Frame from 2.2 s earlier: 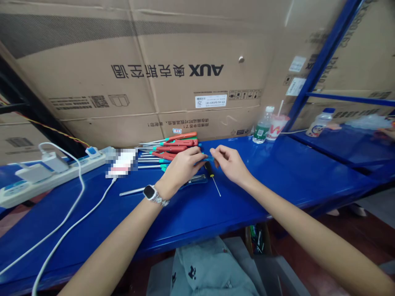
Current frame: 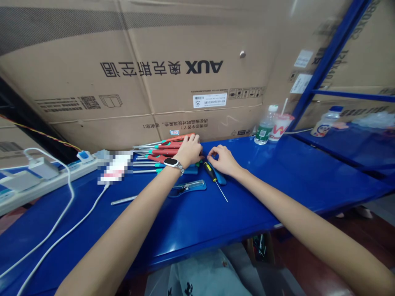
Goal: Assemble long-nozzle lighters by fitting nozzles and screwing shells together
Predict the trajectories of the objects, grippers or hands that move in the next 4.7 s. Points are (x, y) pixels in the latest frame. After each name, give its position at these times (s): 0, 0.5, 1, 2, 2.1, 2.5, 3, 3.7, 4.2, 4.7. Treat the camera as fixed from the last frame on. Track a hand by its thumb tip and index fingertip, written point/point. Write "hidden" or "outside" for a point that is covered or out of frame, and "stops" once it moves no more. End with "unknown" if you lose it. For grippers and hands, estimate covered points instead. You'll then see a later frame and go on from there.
small green lighter switch piece: (198, 161) (197, 160) (167, 168) (170, 178) (173, 177) (173, 177) (174, 186) (177, 188) stops
left hand: (203, 157)/(198, 156) (197, 155)/(195, 155) (167, 166)/(167, 161) (172, 173)/(173, 187) (172, 175)/(176, 179) (179, 182)/(178, 173) (174, 183)/(174, 184) (172, 188)/(174, 187) (175, 189)/(177, 188) (173, 190)/(175, 191)
right hand: (209, 157)/(209, 159) (196, 167)/(199, 158) (168, 163)/(174, 177) (170, 179)/(175, 174) (171, 175)/(176, 176) (174, 176)/(176, 177) (184, 186)/(185, 180) (186, 185)/(181, 184) stops

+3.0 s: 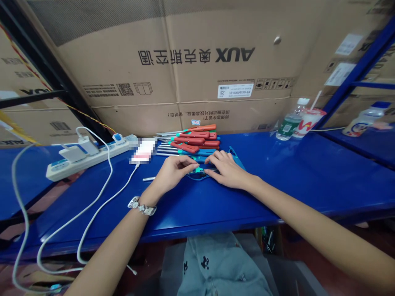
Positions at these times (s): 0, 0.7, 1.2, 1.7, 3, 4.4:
blue lighter body with long metal nozzle: (194, 174) (196, 174) (196, 175) (195, 175) (192, 175) (211, 170)
left hand: (199, 166)/(198, 168) (196, 171)/(197, 171) (198, 172)/(200, 172) (196, 173)/(198, 175) (193, 178)/(195, 177) (214, 164)/(220, 164)
right hand: (206, 171)/(207, 166) (208, 171)/(202, 170) (208, 171)/(202, 170) (207, 171)/(202, 170) (200, 175)/(202, 177) (238, 165)/(241, 161)

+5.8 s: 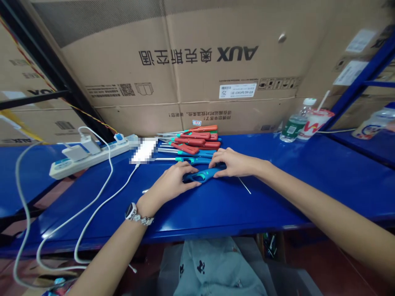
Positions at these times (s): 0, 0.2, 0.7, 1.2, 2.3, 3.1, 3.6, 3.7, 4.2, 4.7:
blue lighter body with long metal nozzle: (191, 178) (191, 178) (192, 175) (195, 177) (180, 166) (158, 177) (159, 179) (169, 167) (186, 161) (190, 164)
blue lighter shell half: (206, 174) (205, 174) (205, 174) (208, 176) (188, 180) (153, 200) (150, 203) (154, 200) hidden hidden
green nozzle collar: hidden hidden hidden hidden hidden hidden (184, 151) (197, 148) (225, 140) (194, 161)
left hand: (200, 183)/(200, 173) (201, 183)/(200, 174) (192, 181)/(200, 171) (206, 184)/(203, 174) (183, 150)/(184, 161) (170, 158)/(168, 166) (172, 162)/(172, 170) (179, 158)/(180, 170) (190, 162)/(189, 166) (193, 165)/(193, 166)
right hand: (215, 177)/(210, 172) (215, 177)/(212, 171) (215, 177)/(212, 172) (213, 180)/(211, 175) (184, 184)/(185, 180) (180, 163)/(180, 162) (182, 156)/(184, 153) (192, 146)/(197, 147) (222, 133)/(226, 138) (193, 158)/(200, 160)

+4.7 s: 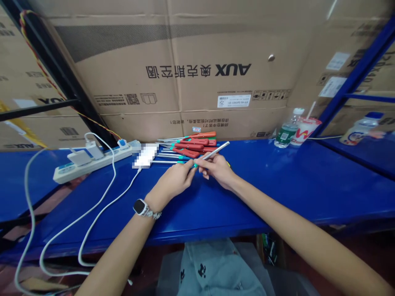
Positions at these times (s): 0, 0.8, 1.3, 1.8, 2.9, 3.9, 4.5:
blue lighter body with long metal nozzle: (191, 168) (194, 166) (193, 166) (190, 176) (184, 185) stops
blue lighter shell half: hidden hidden (203, 172) (200, 177) (199, 181) stops
green nozzle collar: (196, 164) (198, 161) (186, 161) hidden (175, 189) stops
black and yellow screwdriver: (228, 164) (228, 164) (228, 164) (228, 164) (214, 153) (189, 156) (195, 157)
left hand: (194, 169)/(194, 170) (203, 164)/(204, 153) (181, 158)/(181, 165) (196, 181)/(195, 175) (199, 155)/(196, 160) (181, 154)/(180, 161) (181, 160)/(185, 161)
right hand: (195, 162)/(201, 164) (198, 160)/(202, 159) (199, 181)/(196, 174) (201, 183)/(193, 176) (210, 155)/(213, 143) (182, 158)/(188, 153) (187, 159)/(194, 156)

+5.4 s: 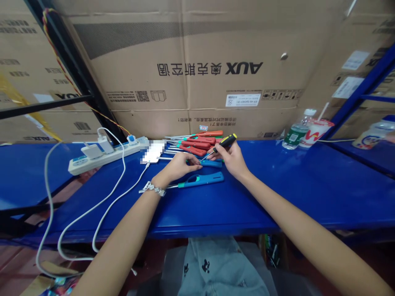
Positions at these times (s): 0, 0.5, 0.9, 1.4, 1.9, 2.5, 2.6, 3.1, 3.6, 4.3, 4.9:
blue lighter body with long metal nozzle: (191, 182) (191, 182) (191, 182) (203, 177) (200, 174) stops
black and yellow screwdriver: (224, 146) (222, 145) (221, 145) (229, 142) (225, 144) (221, 146) (220, 146) (221, 144) (215, 142) stops
left hand: (202, 166)/(200, 167) (200, 166)/(199, 169) (201, 166)/(200, 170) (219, 184)/(212, 174) (209, 181)/(205, 174) (208, 180)/(202, 175) (208, 180)/(202, 175) (210, 179)/(204, 173) (231, 137)/(223, 138) (228, 132)/(221, 133) (226, 131)/(223, 134)
right hand: (213, 143)/(218, 143) (212, 145)/(217, 143) (210, 147)/(216, 144) (219, 143)/(227, 143) (213, 149)/(222, 146) (210, 151)/(217, 147) (210, 150)/(217, 147) (209, 150)/(215, 147) (203, 154)/(209, 152) (202, 156)/(209, 152) (205, 154)/(209, 151)

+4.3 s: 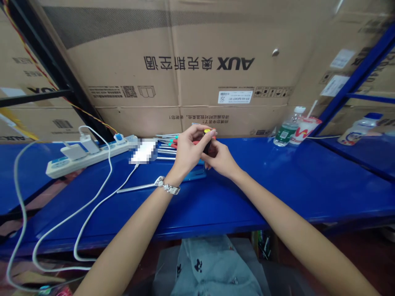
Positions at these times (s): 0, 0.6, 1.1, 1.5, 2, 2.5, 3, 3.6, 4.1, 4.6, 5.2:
left hand: (219, 130)/(212, 131) (217, 129)/(214, 132) (215, 128)/(214, 135) (216, 131)/(214, 132) (216, 130)/(213, 133) (217, 132)/(213, 133) (218, 130)/(214, 133) (215, 130)/(222, 134) (203, 178)/(202, 172) stops

